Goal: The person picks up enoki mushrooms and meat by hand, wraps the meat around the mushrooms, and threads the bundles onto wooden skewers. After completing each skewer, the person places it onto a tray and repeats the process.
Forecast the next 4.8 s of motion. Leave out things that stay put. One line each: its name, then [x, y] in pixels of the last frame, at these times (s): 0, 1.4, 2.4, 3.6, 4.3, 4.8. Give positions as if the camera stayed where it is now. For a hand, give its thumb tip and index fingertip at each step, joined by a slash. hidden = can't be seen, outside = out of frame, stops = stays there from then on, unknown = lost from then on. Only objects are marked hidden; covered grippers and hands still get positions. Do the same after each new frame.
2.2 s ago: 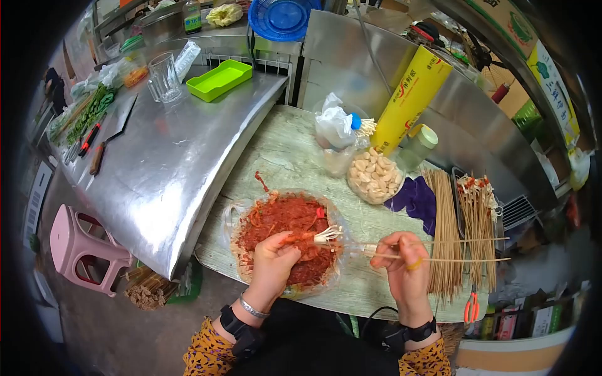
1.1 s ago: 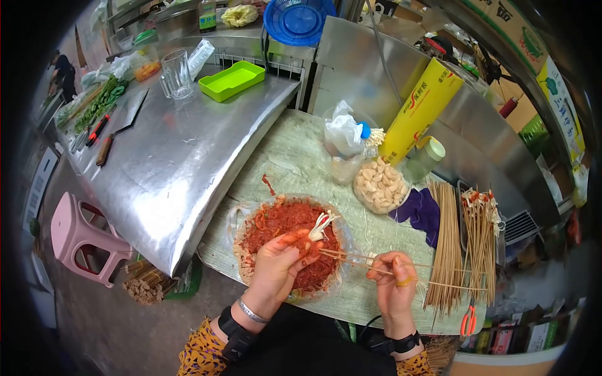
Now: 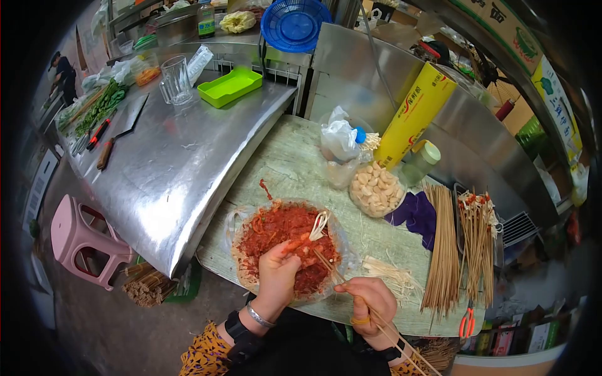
pair of wooden skewers: [374, 317] [487, 236] hidden hidden hidden hidden
small bunch of enoki mushrooms: hidden hidden [380, 273] [393, 278] [369, 275] [366, 289]
left hand: [301, 254]/[305, 237] [274, 244]/[272, 221] [279, 248]/[279, 230] [366, 288]/[373, 274] [349, 278]/[353, 264] [286, 262]/[292, 255]
right hand: [357, 295]/[348, 288] [494, 238]/[491, 232] [376, 286]/[379, 282] [392, 286]/[395, 279] [365, 282]/[366, 263] [364, 293]/[369, 289]

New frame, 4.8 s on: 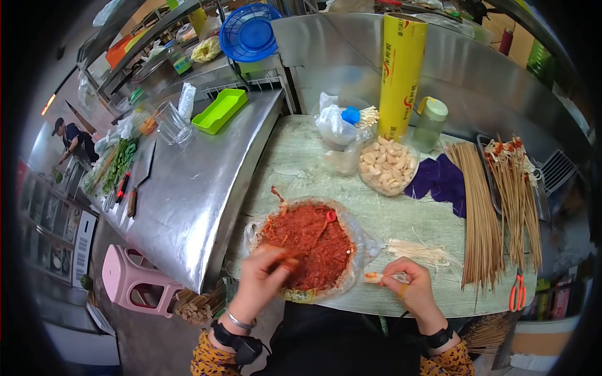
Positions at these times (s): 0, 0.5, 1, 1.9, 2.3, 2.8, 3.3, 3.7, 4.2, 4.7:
small bunch of enoki mushrooms: [384, 278] [387, 282] [390, 282] [388, 283] [384, 286] [384, 283] [342, 267] [346, 263] [338, 254] [338, 253]
slice of red marinated meat: hidden hidden [317, 218] [299, 222] [297, 225] [304, 244] [327, 271] [330, 271] [323, 261] [322, 261]
left hand: [290, 264]/[294, 256] [304, 228]/[306, 217] [314, 220]/[317, 210] [301, 223]/[308, 223] [295, 234]/[300, 230] [300, 246]/[305, 237] [327, 268]/[338, 262] [326, 269]/[333, 260] [320, 263]/[325, 254] [319, 264]/[324, 254]
right hand: [383, 283]/[387, 277] [387, 286]/[391, 282] [388, 286]/[392, 282] [386, 286]/[391, 283] [386, 289]/[387, 285] [384, 287]/[388, 282] [349, 273]/[351, 268] [369, 260]/[373, 251] [484, 214]/[486, 215] [486, 215]/[488, 217]

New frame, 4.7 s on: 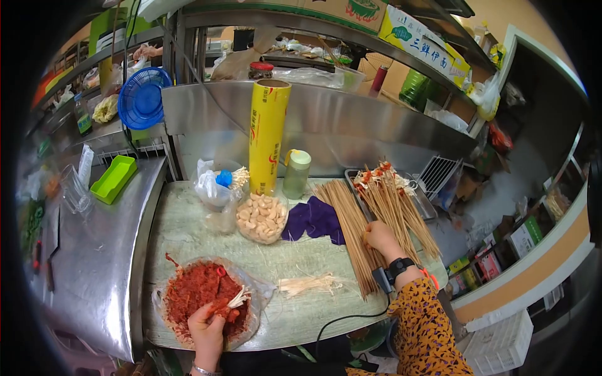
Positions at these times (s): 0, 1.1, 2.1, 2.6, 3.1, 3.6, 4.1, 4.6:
small bunch of enoki mushrooms: [236, 300] [209, 281] [231, 294] [232, 296] [238, 301] [218, 288] [213, 284] [205, 282]
slice of red marinated meat: [225, 310] [207, 299] [221, 304] [222, 306] [225, 313] [216, 303] [215, 301] [208, 299]
pair of wooden skewers: hidden [310, 263] [292, 268] [301, 266] [308, 263] [307, 301] [296, 341] [291, 345]
left hand: [223, 313]/[225, 303] [202, 303]/[201, 288] [218, 315]/[221, 297] [219, 310]/[223, 296] [222, 313]/[228, 305] [207, 307]/[209, 294] [206, 304]/[207, 291] [201, 303]/[201, 290]
right hand: [364, 235]/[367, 235] [335, 239]/[326, 240] [281, 262]/[273, 270] [280, 266]/[273, 273] [283, 270]/[275, 278] [288, 297]/[278, 302] [261, 328]/[255, 324] [248, 329]/[240, 321]

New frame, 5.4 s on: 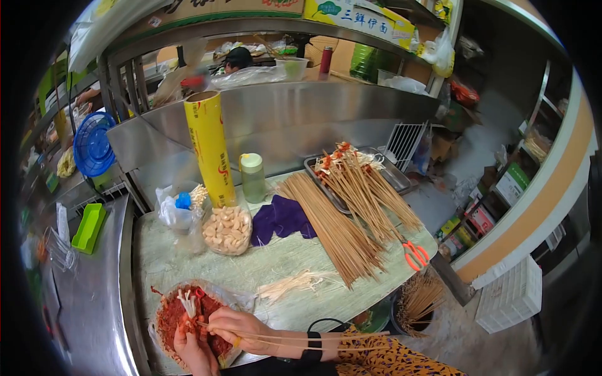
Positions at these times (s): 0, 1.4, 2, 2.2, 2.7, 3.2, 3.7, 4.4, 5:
small bunch of enoki mushrooms: hidden hidden [265, 285] [268, 274] [274, 260] [279, 229] [257, 285] [233, 309] [249, 312]
left hand: [187, 327]/[186, 315] [174, 334]/[165, 319] [178, 335]/[173, 321] [181, 336]/[175, 321] [179, 335]/[174, 322] [181, 335]/[175, 322] [243, 320]/[237, 300] [224, 317]/[220, 306] [238, 326]/[236, 316]
right hand: [220, 333]/[213, 327] [328, 206]/[324, 204] [271, 285]/[265, 279] [268, 280]/[265, 272] [267, 261]/[268, 259] [283, 227]/[281, 225] [257, 297]/[252, 292] [273, 289]/[269, 282] [250, 325]/[241, 307]

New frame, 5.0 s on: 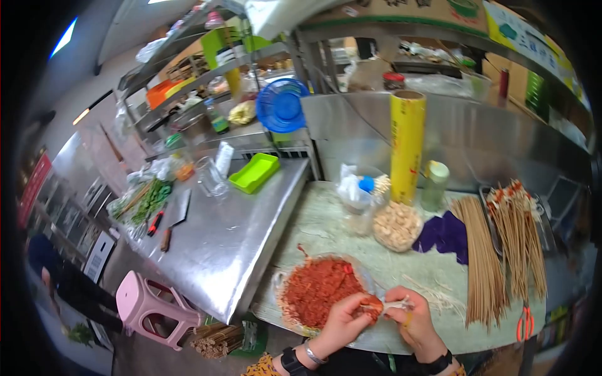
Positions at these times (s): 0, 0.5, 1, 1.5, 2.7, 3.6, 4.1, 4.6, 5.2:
small bunch of enoki mushrooms: [390, 305] [396, 315] [393, 323] [395, 323] [365, 322] [353, 297] [352, 297] [343, 278] [352, 294]
slice of red marinated meat: hidden hidden hidden hidden [331, 304] [337, 301] [336, 301] [333, 292] [336, 298]
pair of wooden skewers: hidden hidden hidden hidden hidden hidden hidden [450, 273] [424, 295]
left hand: [372, 312]/[376, 304] [325, 307]/[327, 295] [317, 303]/[319, 294] [339, 308]/[334, 302] [333, 303]/[340, 300] [335, 304]/[336, 294] [334, 305]/[336, 297] [329, 292]/[329, 282] [335, 303]/[336, 293]
right hand: [384, 316]/[387, 297] [392, 319]/[396, 312] [394, 327]/[398, 322] [395, 327]/[399, 322] [375, 325]/[378, 319] [482, 258]/[485, 254] [491, 257]/[492, 257] [443, 277]/[438, 277] [413, 289]/[398, 295]

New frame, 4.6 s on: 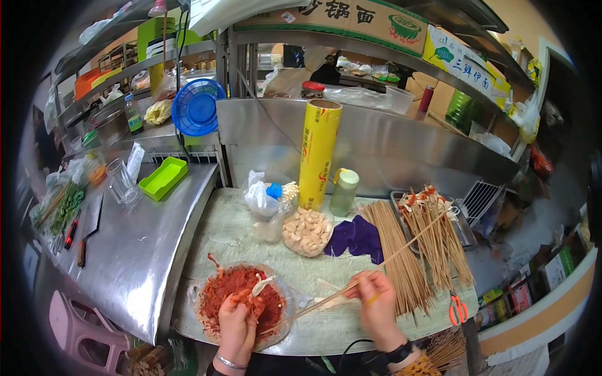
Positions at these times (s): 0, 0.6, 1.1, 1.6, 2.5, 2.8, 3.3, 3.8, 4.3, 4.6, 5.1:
small bunch of enoki mushrooms: [259, 287] [271, 302] [270, 300] [262, 295] [265, 294] [265, 293] [267, 294] [263, 290] [268, 292] [266, 275] [428, 192]
slice of red marinated meat: [251, 302] [256, 308] [258, 307] [255, 307] [260, 307] [264, 306] [266, 305] [262, 303] [265, 304] [257, 288] [424, 197]
pair of wooden skewers: [369, 274] [346, 296] [350, 294] [347, 301] [346, 307] [336, 310] [322, 340] [314, 346] [310, 338] [335, 305] [440, 229]
left hand: [247, 302]/[246, 292] [255, 313]/[254, 302] [258, 314]/[257, 299] [250, 309]/[251, 297] [253, 310]/[253, 297] [255, 311]/[254, 297] [255, 314]/[254, 299] [253, 311]/[252, 297] [258, 311]/[257, 299] [228, 304]/[221, 287] [240, 303]/[237, 285]
right hand: [362, 278]/[357, 278] [333, 291]/[318, 299] [328, 286]/[316, 294] [334, 294]/[321, 298] [334, 300]/[322, 303] [328, 304]/[315, 307] [301, 330]/[295, 326] [293, 332]/[285, 327] [283, 320]/[279, 314] [349, 307]/[340, 303] [443, 218]/[439, 213]

